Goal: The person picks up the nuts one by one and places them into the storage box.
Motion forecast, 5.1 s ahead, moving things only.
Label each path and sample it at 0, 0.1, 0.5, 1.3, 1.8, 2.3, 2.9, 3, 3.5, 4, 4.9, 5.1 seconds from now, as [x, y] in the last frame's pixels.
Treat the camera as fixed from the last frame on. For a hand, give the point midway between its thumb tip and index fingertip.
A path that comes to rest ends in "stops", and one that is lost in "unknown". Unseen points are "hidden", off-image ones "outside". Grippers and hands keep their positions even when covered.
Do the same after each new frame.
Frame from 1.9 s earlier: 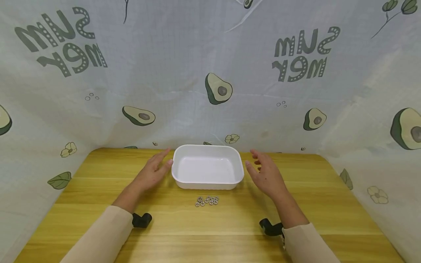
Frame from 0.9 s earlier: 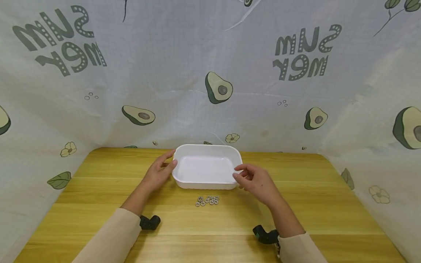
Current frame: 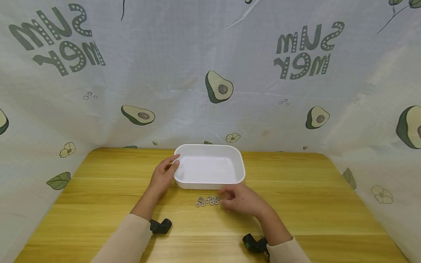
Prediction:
small silver hex nut: [217, 198] [217, 198] [217, 198] [218, 200] [218, 199] [220, 186] [214, 170] [212, 168] [207, 164] [209, 169] stops
right hand: [226, 202] [225, 203] [225, 202] [226, 204] [227, 202] [227, 190] [223, 173] [221, 171] [216, 166] [216, 165] [214, 171] [214, 174]

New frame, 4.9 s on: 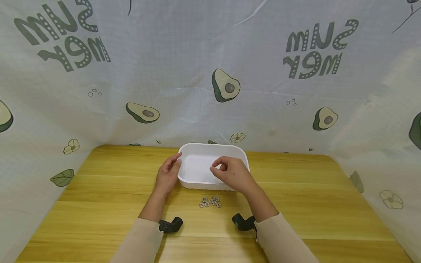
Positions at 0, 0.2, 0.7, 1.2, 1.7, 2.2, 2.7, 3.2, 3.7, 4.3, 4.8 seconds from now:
small silver hex nut: [218, 205] [218, 205] [218, 205] [218, 205] [218, 205] [218, 205] [219, 205] [219, 201] [221, 193] [220, 177] [218, 168]
right hand: [219, 171] [218, 174] [220, 185] [223, 200] [227, 207] [226, 209] [226, 209] [227, 206] [229, 198] [229, 181] [227, 170]

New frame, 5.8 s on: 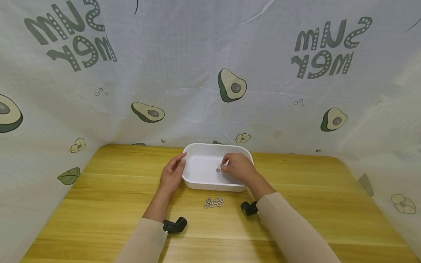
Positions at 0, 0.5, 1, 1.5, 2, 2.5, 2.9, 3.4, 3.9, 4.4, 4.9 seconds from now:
small silver hex nut: [222, 200] [222, 200] [222, 200] [222, 200] [222, 200] [222, 200] [222, 200] [222, 200] [222, 201] [222, 195] [219, 185]
right hand: [230, 167] [230, 166] [227, 165] [223, 169] [221, 180] [225, 198] [228, 203] [230, 205] [230, 206] [230, 199] [228, 189]

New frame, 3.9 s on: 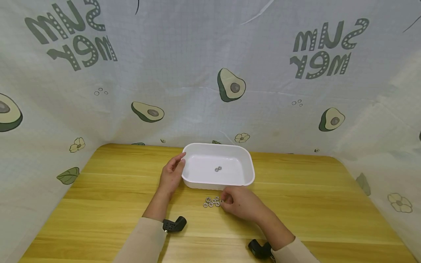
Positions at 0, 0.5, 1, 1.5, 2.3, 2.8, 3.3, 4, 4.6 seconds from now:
small silver hex nut: [221, 200] [221, 194] [219, 184] [216, 174] [210, 161] [212, 161] [208, 163] stops
right hand: [230, 205] [230, 198] [227, 189] [224, 178] [219, 164] [221, 163] [221, 163] [217, 168] [222, 177]

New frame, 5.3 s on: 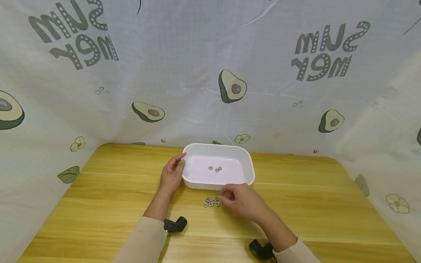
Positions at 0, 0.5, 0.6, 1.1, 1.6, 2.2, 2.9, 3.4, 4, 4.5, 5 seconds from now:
small silver hex nut: [217, 204] [217, 204] [217, 204] [217, 204] [219, 197] [220, 182] [220, 167] [217, 166] [215, 169] stops
right hand: [228, 201] [227, 208] [227, 208] [224, 209] [227, 201] [229, 186] [228, 169] [225, 167] stops

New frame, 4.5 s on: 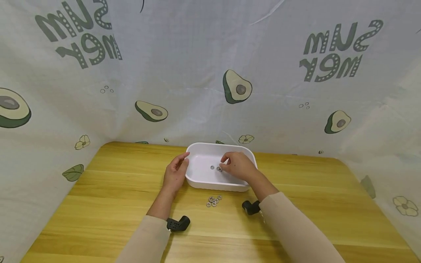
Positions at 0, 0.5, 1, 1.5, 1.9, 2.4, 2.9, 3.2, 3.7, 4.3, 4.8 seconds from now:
small silver hex nut: [220, 197] [220, 197] [220, 197] [220, 197] [220, 197] [222, 200] [223, 196] [225, 191] [227, 176] [227, 169] [225, 172]
right hand: [228, 167] [228, 169] [229, 187] [228, 202] [228, 203] [230, 204] [232, 199] [233, 195] [236, 180] [235, 172] [232, 169]

